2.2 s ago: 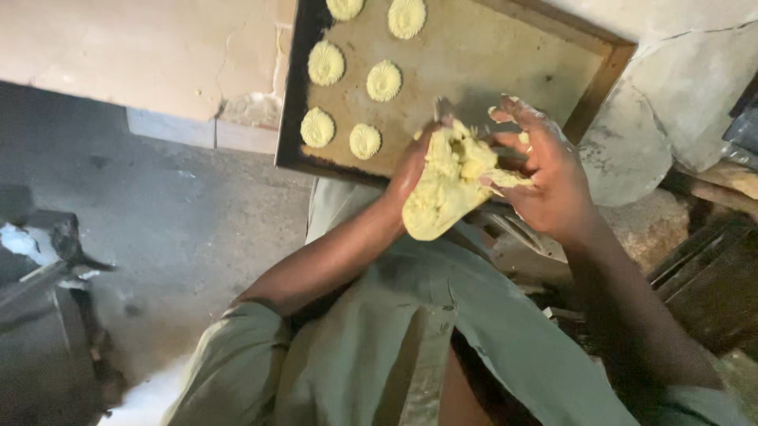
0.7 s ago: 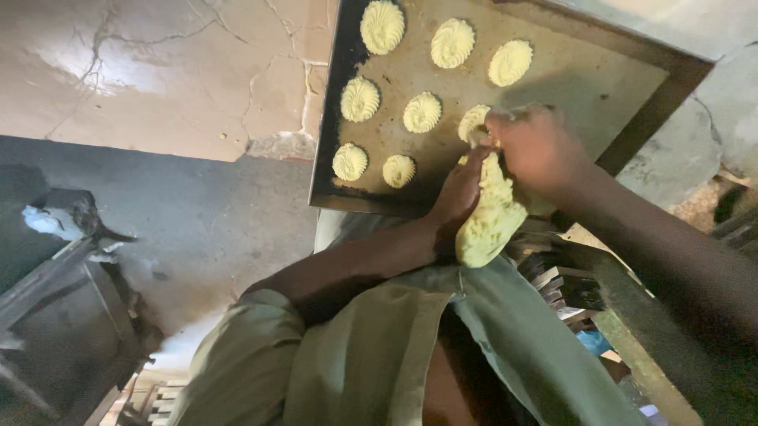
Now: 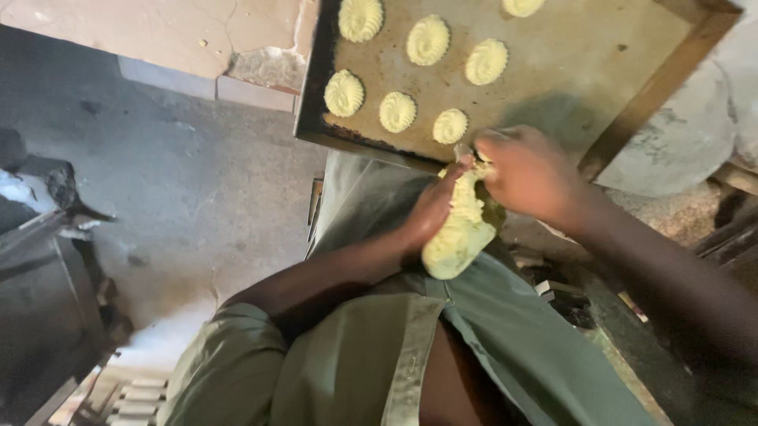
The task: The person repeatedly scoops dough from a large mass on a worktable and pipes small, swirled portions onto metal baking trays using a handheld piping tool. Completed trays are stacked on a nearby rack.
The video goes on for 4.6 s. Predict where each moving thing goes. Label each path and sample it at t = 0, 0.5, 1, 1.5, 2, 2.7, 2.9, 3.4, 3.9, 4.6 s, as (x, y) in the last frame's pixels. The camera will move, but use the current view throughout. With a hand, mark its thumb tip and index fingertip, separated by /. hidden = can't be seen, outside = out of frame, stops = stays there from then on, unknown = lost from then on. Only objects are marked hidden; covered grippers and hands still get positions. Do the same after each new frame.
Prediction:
lump of yellow dough: (458, 227) (504, 181) (559, 142) (547, 162) (528, 185) (499, 224) (496, 221) (539, 215) (567, 193) (614, 154)
metal piping nozzle: (464, 154) (518, 96) (577, 55) (561, 71) (524, 105) (498, 156) (490, 152) (554, 139) (594, 122) (610, 74)
left hand: (458, 158)/(480, 170) (518, 118)/(541, 129) (592, 61)/(588, 94) (573, 88)/(581, 119) (541, 114)/(561, 132) (498, 157)/(516, 173) (488, 159)/(511, 175) (556, 153)/(577, 162) (593, 133)/(617, 146) (628, 85)/(638, 106)
right hand: (483, 179)/(477, 140) (561, 203)/(577, 157) (609, 109)/(600, 67) (589, 97)/(585, 82) (536, 111)/(543, 104) (516, 160)/(507, 148) (501, 157)/(509, 150) (560, 238)/(593, 186) (606, 216)/(640, 168) (655, 95)/(635, 81)

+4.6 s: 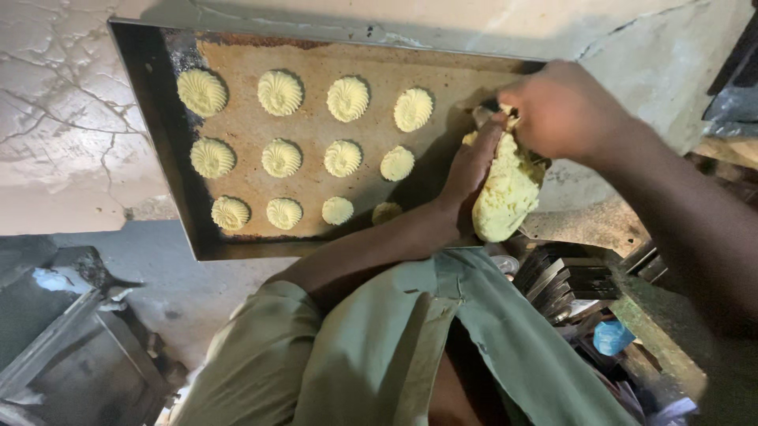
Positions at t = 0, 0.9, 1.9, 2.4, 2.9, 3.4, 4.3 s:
lump of yellow dough: (507, 189) (489, 232) (463, 274) (456, 282) (420, 297) (306, 269) (371, 277)
metal piping nozzle: (484, 116) (466, 163) (448, 214) (437, 210) (388, 201) (324, 189) (383, 217)
left hand: (500, 126)/(517, 141) (474, 171)/(499, 189) (455, 216)/(478, 224) (452, 214)/(475, 216) (459, 264)/(473, 269) (322, 200)/(356, 216) (392, 238)/(407, 222)
right hand: (530, 129)/(512, 116) (480, 162)/(480, 150) (472, 225)/(466, 207) (470, 307)/(490, 264) (432, 299)/(486, 234) (348, 258)/(385, 206) (470, 152)/(547, 85)

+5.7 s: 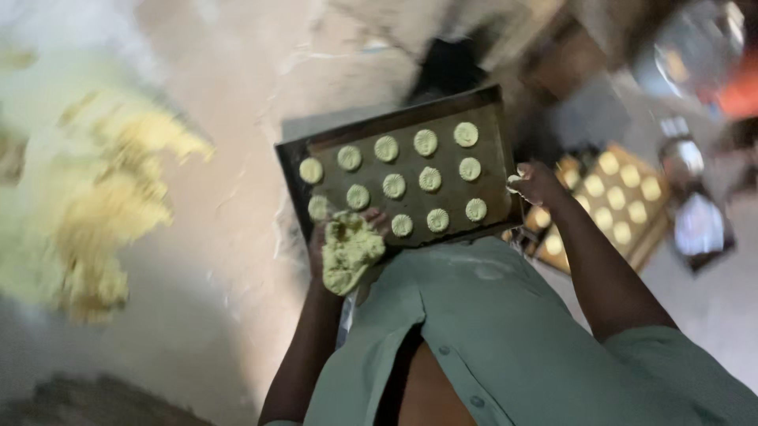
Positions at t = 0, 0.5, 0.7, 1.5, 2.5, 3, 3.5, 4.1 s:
metal baking tray: (400, 175) (678, 244) (716, 244) (677, 185) hidden hidden hidden hidden
metal baking tray: hidden hidden hidden hidden outside outside (93, 197) (286, 148)
lump of yellow dough: (351, 251) (474, 224) (507, 220) (468, 235) (303, 386) (307, 397) (317, 349) (302, 259)
metal piping nozzle: hidden hidden (520, 173) hidden (256, 392) (264, 408) (269, 356) (243, 274)
left hand: (321, 213)/(364, 208) (475, 175)/(500, 194) (512, 169)/(532, 198) (473, 189)/(477, 200) (260, 396)/(269, 361) (265, 414)/(269, 376) (280, 357)/(285, 325) (247, 292)/(253, 240)
right hand: (505, 178)/(509, 173) (628, 298)/(616, 290) (617, 265)/(598, 253) (497, 220)/(464, 163) outside unknown

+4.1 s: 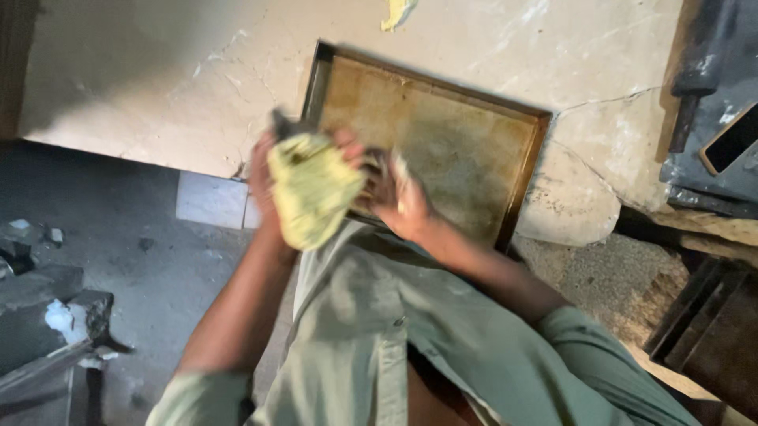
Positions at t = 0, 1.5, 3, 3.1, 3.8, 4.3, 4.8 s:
lump of yellow dough: (313, 189) (381, 162) (379, 217) (387, 208) (416, 174) (408, 193) (399, 221)
metal piping nozzle: (282, 123) (363, 118) (367, 176) (378, 163) (404, 127) (399, 154) (386, 177)
left hand: (262, 133)/(323, 128) (362, 116)/(388, 131) (358, 182)/(385, 184) (369, 173)/(395, 176) (408, 129)/(430, 148) (399, 153)/(420, 169) (384, 175)/(409, 192)
right hand: (397, 163)/(372, 150) (385, 121)/(384, 113) (377, 209)/(372, 174) (386, 201)/(384, 165) (429, 143)/(427, 135) (411, 168)/(416, 158) (405, 186)/(401, 177)

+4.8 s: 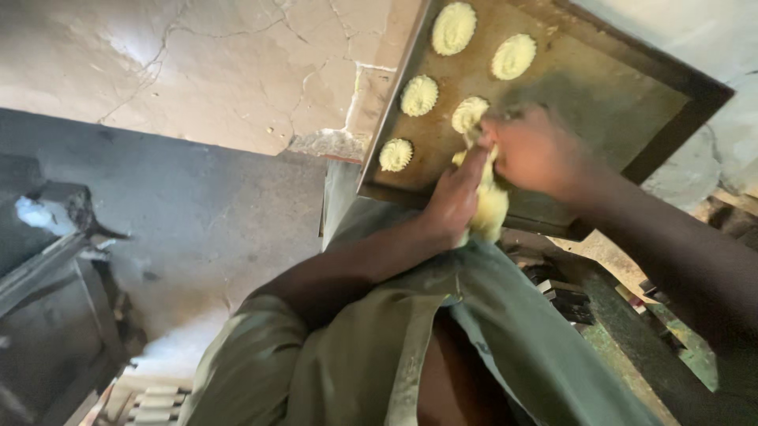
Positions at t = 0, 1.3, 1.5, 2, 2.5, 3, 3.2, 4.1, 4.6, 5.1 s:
lump of yellow dough: (488, 199) (505, 226) (515, 227) (570, 147) (553, 186) (520, 203) (518, 203) (563, 206) (572, 177) (574, 188)
metal piping nozzle: (476, 134) (501, 157) (532, 183) (564, 85) (548, 127) (508, 145) (506, 159) (559, 147) (577, 126) (577, 124)
left hand: (482, 139)/(503, 157) (496, 168)/(524, 167) (521, 186)/(536, 198) (570, 99)/(583, 108) (553, 126)/(565, 138) (513, 152)/(528, 166) (504, 164)/(519, 172) (558, 167)/(571, 169) (584, 133)/(579, 152) (590, 130)/(594, 150)
right hand: (502, 151)/(494, 133) (518, 248)/(523, 207) (534, 220)/(551, 186) (589, 123)/(590, 108) (574, 150)/(567, 135) (533, 162)/(525, 140) (533, 194)/(522, 171) (577, 225)/(609, 186) (611, 163)/(608, 151) (588, 147)/(595, 135)

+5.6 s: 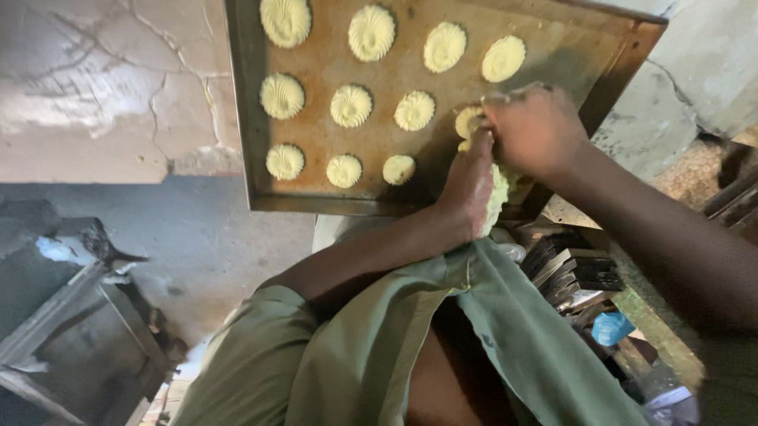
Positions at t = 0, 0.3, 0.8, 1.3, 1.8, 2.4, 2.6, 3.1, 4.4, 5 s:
metal baking tray: (432, 101) (432, 101) (432, 101) (432, 101) (432, 101) (432, 101) (432, 101) (432, 101) (368, 67) (368, 64)
lump of yellow dough: (495, 195) (492, 196) (474, 228) (483, 214) (512, 263) (480, 144) (474, 154) hidden (350, 233) hidden
metal piping nozzle: (478, 124) (488, 155) (465, 173) (460, 156) (542, 223) (474, 95) (485, 116) (454, 94) (326, 199) (491, 114)
left hand: (484, 130)/(505, 149) (482, 155)/(499, 174) (467, 171)/(487, 176) (464, 166)/(495, 171) (532, 224)/(561, 240) (471, 130)/(486, 115) (480, 150)/(483, 121) (458, 159)/(446, 89) (343, 214)/(363, 197) (495, 146)/(487, 92)
right hand: (498, 140)/(492, 124) (512, 182)/(497, 160) (477, 180)/(472, 166) (499, 250)/(495, 192) (524, 259)/(578, 171) (531, 95)/(517, 58) (596, 65)/(536, 27) (429, 222)/(469, 143) (449, 106)/(488, 24) (479, 146)/(502, 46)

